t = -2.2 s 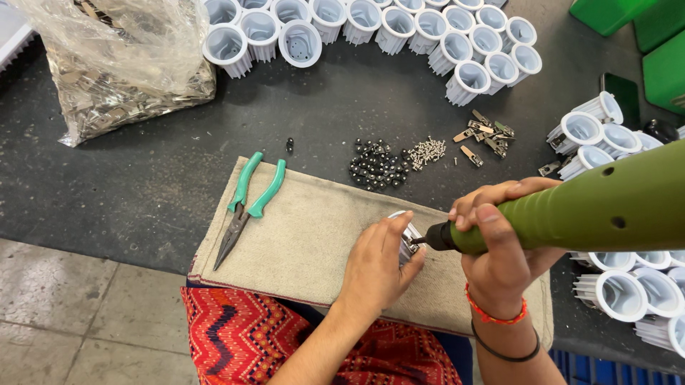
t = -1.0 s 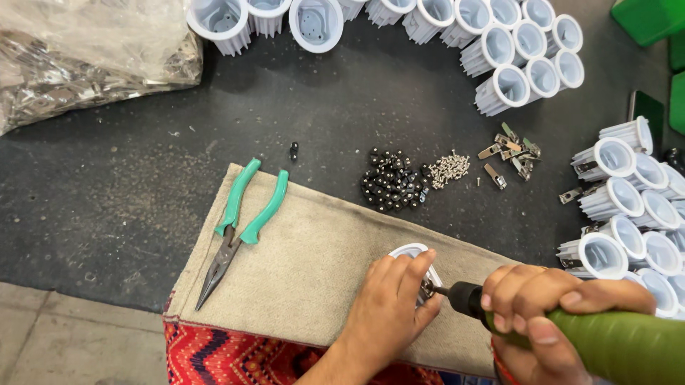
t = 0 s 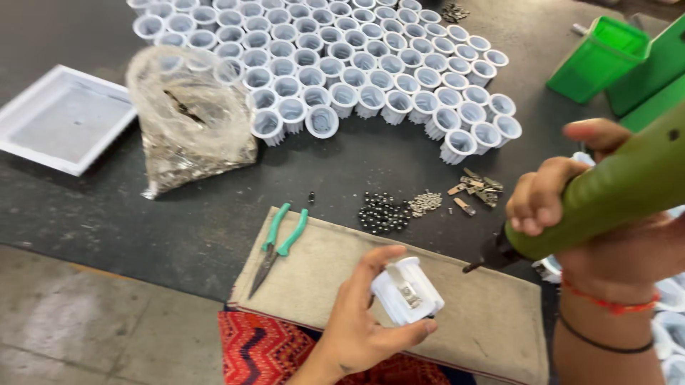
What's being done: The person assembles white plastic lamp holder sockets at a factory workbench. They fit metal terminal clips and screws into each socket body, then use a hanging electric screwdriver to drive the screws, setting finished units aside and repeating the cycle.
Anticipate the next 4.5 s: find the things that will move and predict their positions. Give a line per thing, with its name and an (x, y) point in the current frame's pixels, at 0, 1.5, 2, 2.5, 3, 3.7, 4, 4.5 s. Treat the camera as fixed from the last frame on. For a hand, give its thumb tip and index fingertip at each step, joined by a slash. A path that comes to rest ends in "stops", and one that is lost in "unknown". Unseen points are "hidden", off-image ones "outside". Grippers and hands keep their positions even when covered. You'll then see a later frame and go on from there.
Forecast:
green electric screwdriver: (610, 192) (596, 194) (612, 202) (573, 232) (546, 254) (536, 255) (524, 246) (542, 238)
white plastic lamp socket: (408, 291) (396, 280) (395, 276) (400, 275) (397, 277) (396, 277) (395, 276) (390, 273)
metal spring clip: (405, 288) (399, 281) (395, 277) (405, 278) (400, 276) (400, 278) (400, 278) (395, 274)
left hand: (427, 326)/(401, 250) (407, 289)/(399, 256) (407, 288)/(396, 256) (413, 285)/(398, 253) (413, 284)/(400, 253) (413, 290)/(400, 254) (412, 288)/(398, 253) (405, 282)/(391, 250)
right hand: outside/(582, 150) (621, 227)/(529, 195) (623, 234)/(544, 196) (642, 295)/(520, 234) (612, 315)/(497, 245) (592, 309)/(487, 253) (576, 287)/(474, 239) (553, 264)/(475, 217)

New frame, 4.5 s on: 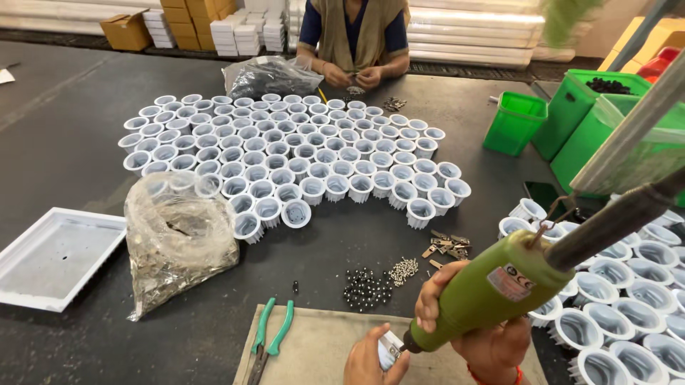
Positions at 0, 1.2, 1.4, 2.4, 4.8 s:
green electric screwdriver: (487, 291) (383, 178) stops
white plastic lamp socket: (389, 350) (384, 349) (382, 347) (374, 358) (372, 350)
metal spring clip: (394, 350) (395, 351) (395, 336) (454, 324) (424, 349)
left hand: (406, 356)/(384, 325) (400, 357)/(379, 324) (401, 357)/(375, 320) (398, 369)/(370, 328) unknown
right hand: (512, 311)/(441, 279) (385, 354)/(388, 340) (395, 349)/(394, 339) (452, 337)/(457, 327) (488, 333)/(485, 328)

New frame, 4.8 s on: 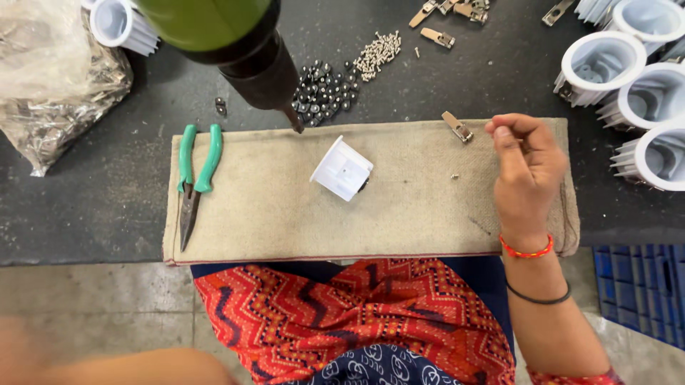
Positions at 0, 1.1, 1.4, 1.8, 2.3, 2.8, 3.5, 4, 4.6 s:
green electric screwdriver: (209, 21) (209, 21) outside outside (554, 31) (526, 79) outside outside outside
white plastic lamp socket: (342, 169) (360, 174) (347, 181) (359, 169) (362, 171) (366, 172) (364, 168) (355, 169) (345, 168)
right hand: (500, 128)/(497, 122) (405, 143)/(415, 108) unknown

